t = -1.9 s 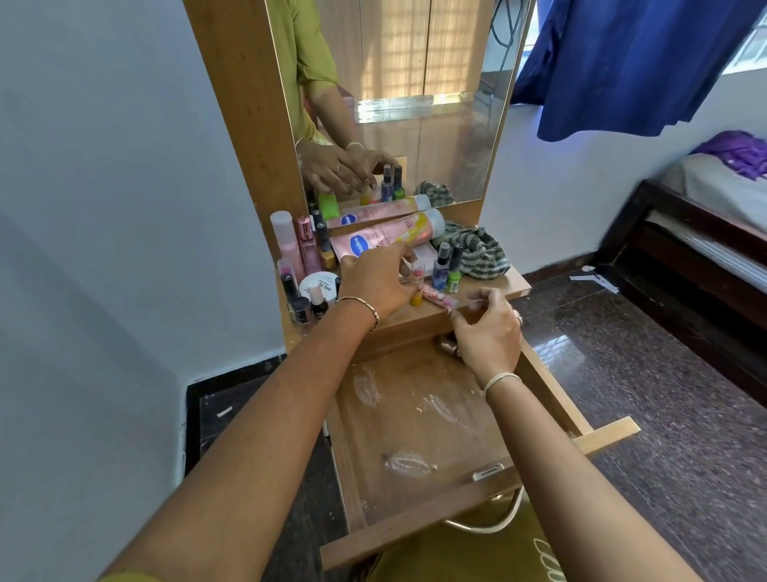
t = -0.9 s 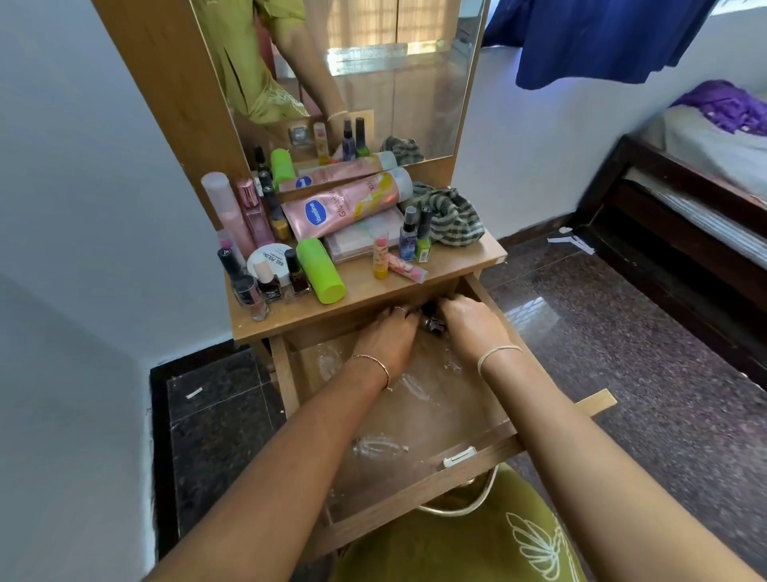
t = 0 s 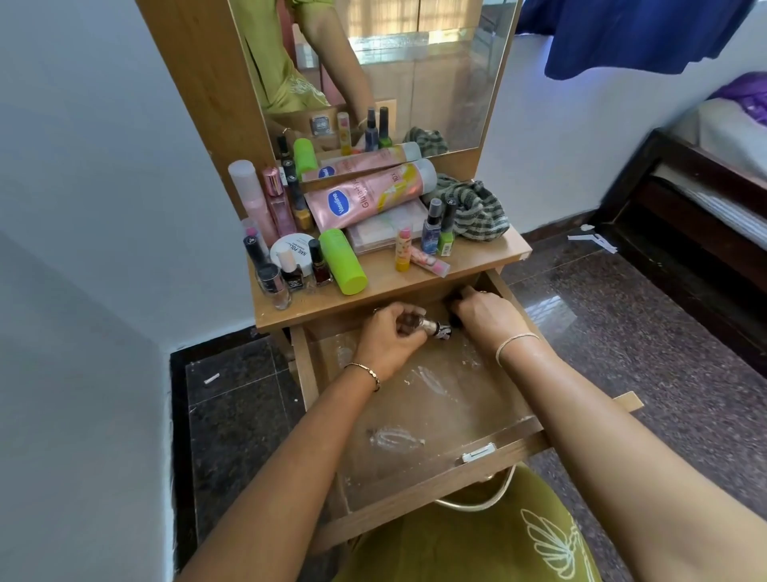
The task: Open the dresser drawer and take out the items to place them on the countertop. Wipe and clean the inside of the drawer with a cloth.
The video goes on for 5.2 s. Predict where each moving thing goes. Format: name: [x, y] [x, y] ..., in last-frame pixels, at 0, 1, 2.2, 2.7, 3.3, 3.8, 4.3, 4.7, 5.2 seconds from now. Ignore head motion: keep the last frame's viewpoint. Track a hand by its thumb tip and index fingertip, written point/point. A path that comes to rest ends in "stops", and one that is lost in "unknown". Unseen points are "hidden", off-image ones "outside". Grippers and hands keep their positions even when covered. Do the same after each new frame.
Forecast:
green checked cloth: [475, 209] [475, 209] [475, 209] [475, 209] [456, 198] [506, 179] [454, 320] [455, 306] [329, 354]
small glass bottle with gold cap: [428, 326] [391, 275] hidden [369, 247] stops
orange vial with black cap: hidden [428, 271] [396, 276] stops
left hand: [430, 330]/[426, 315] [399, 280]/[395, 257] [375, 228]/[366, 203] [376, 355]/[376, 341] [362, 362]/[365, 362] [335, 358]/[328, 347] [311, 341]/[305, 342] [298, 343]/[293, 327] [296, 345]/[290, 326]
right hand: [463, 313]/[458, 308] [435, 276]/[448, 260] [411, 283]/[421, 272] [472, 240]/[478, 240] [458, 211]/[466, 182] [530, 189]/[532, 165] [467, 324]/[476, 318] [465, 309]/[469, 302] [347, 347]/[348, 350]

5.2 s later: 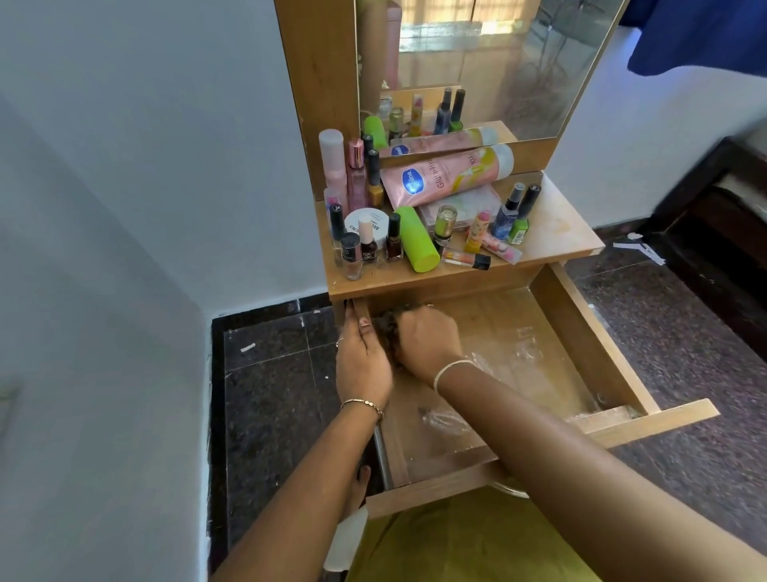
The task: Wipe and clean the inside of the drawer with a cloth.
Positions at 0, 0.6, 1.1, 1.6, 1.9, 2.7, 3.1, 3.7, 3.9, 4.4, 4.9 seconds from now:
green checked cloth: [387, 330] [519, 310] [380, 324] [419, 436] [434, 431] [487, 337] [516, 331] [465, 389] [405, 399] [443, 430] [549, 394]
right hand: [405, 325]/[404, 329] [534, 312]/[531, 301] [388, 330]/[383, 328] [423, 444]/[417, 443] [422, 416]/[405, 408] [491, 318]/[485, 304] [487, 343]/[513, 300] [475, 387]/[479, 371] [417, 404]/[414, 383] [453, 434]/[423, 395] [561, 390]/[543, 365]

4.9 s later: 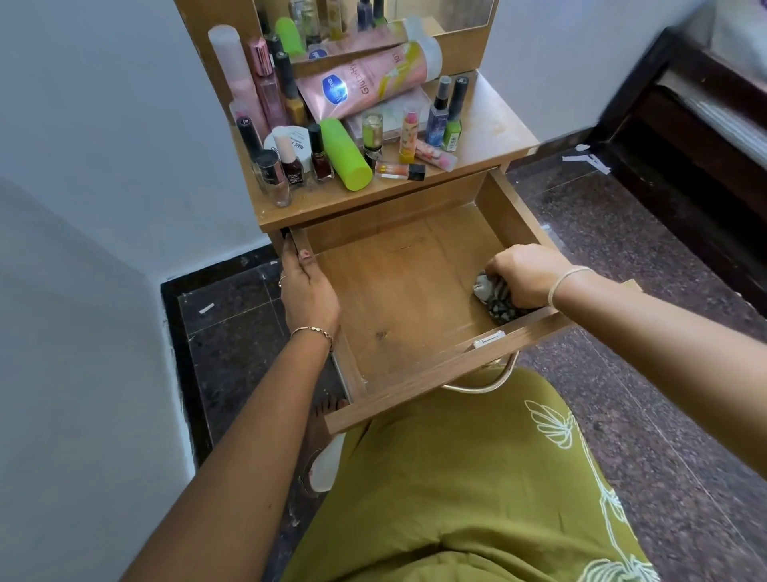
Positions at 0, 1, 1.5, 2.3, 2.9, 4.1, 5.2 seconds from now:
green checked cloth: [495, 298] [329, 253] [377, 355] [529, 243] [504, 189] [333, 259] [483, 309]
right hand: [507, 292]/[490, 273] [338, 267]/[338, 261] [392, 350]/[369, 367] [519, 303]/[526, 293] [472, 220]/[453, 204] [340, 272]/[330, 264] [494, 302]/[489, 296]

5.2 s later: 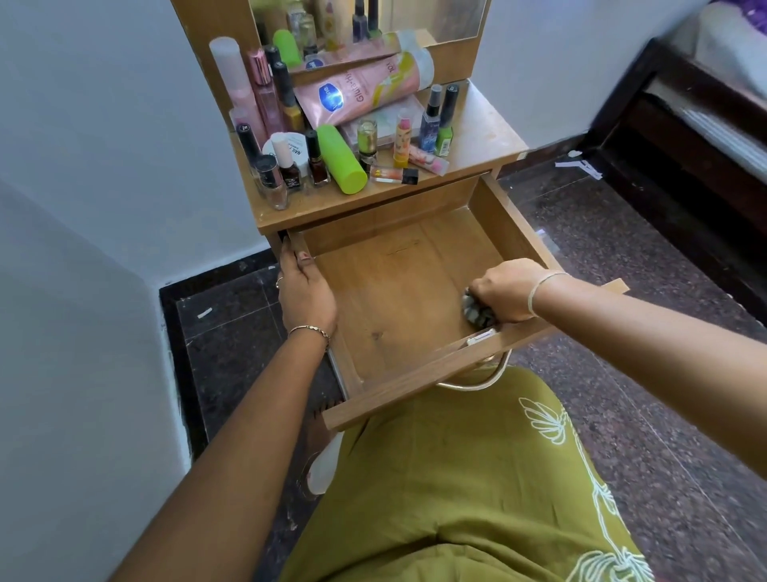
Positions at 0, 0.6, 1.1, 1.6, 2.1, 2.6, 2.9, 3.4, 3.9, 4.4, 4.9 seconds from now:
green checked cloth: [477, 310] [466, 256] [456, 216] [329, 248] [440, 205] [325, 254] [342, 293] [376, 351] [405, 250] [446, 251] [435, 246]
right hand: [487, 302]/[483, 296] [474, 240]/[476, 241] [457, 217]/[464, 215] [317, 257]/[320, 266] [452, 194]/[474, 180] [328, 277]/[326, 254] [341, 292]/[327, 267] [367, 348]/[351, 326] [415, 236]/[409, 230] [455, 222]/[464, 203] [441, 238]/[444, 225]

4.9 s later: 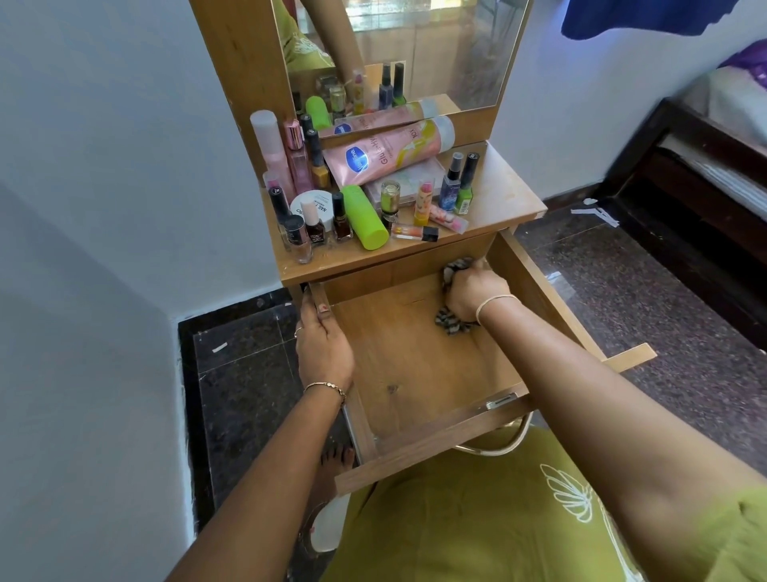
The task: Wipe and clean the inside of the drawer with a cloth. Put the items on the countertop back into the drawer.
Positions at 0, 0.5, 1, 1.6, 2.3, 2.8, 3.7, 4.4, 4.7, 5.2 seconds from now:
green checked cloth: [452, 298] [455, 330] [393, 382] [498, 339] [497, 281] [514, 169] [499, 173] stops
left hand: [317, 304]/[309, 288] [314, 306]/[307, 291] [316, 305]/[307, 291] [317, 305]/[312, 293] [320, 305]/[321, 302] [322, 306]/[318, 293] [324, 305]/[313, 292] [372, 91]/[375, 92] [370, 159]/[387, 131] [370, 162]/[388, 129]
right hand: [458, 291]/[461, 277] [455, 326]/[465, 318] [413, 373]/[396, 339] [507, 333]/[506, 307] [501, 268]/[517, 257] [520, 157]/[532, 144] [479, 163]/[486, 142] [460, 124]/[466, 134] [434, 118]/[446, 135] [435, 96]/[442, 110]

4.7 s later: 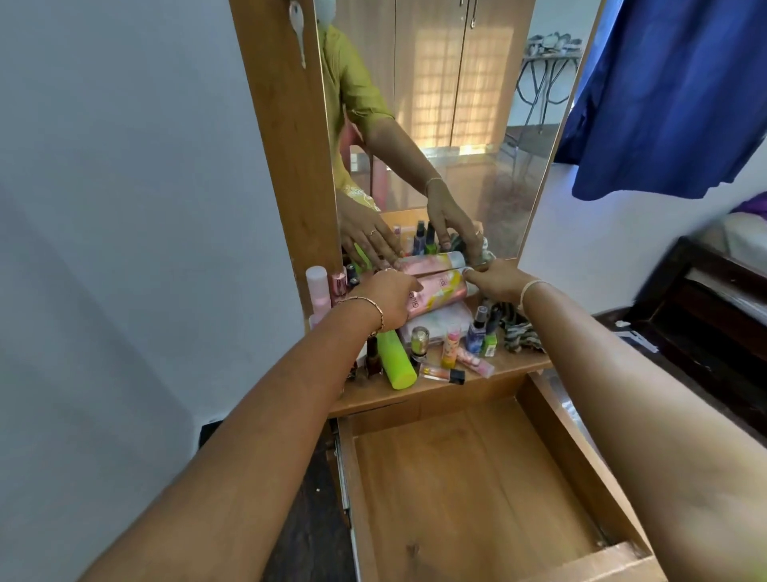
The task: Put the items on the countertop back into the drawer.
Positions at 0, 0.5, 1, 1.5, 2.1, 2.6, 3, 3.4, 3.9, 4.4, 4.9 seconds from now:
pink Vaseline lotion tube: [422, 294] [428, 288] [470, 243] [540, 415] [515, 490] [566, 497] [578, 510] [573, 537] stops
lime green bottle: [395, 359] [395, 359] [395, 359] [395, 359] [395, 359] [395, 359] [395, 359] [395, 359] [395, 359] [398, 361] [459, 411]
left hand: [404, 306]/[419, 281] [403, 308]/[420, 280] [439, 279]/[431, 225] [509, 442]/[492, 361] [487, 474]/[472, 472] [544, 506]/[529, 493] [550, 514]/[540, 517] [527, 480]/[519, 482] [399, 397]/[399, 388] [377, 406]/[380, 403] [420, 404]/[414, 390]
right hand: [461, 270]/[472, 281] [462, 255]/[468, 263] [530, 202]/[524, 227] [587, 363]/[572, 378] [567, 446]/[550, 421] [587, 441]/[559, 421] [588, 442]/[560, 420] [579, 437]/[555, 419] [409, 394]/[423, 370] [396, 385]/[416, 373] [476, 447]/[489, 425]

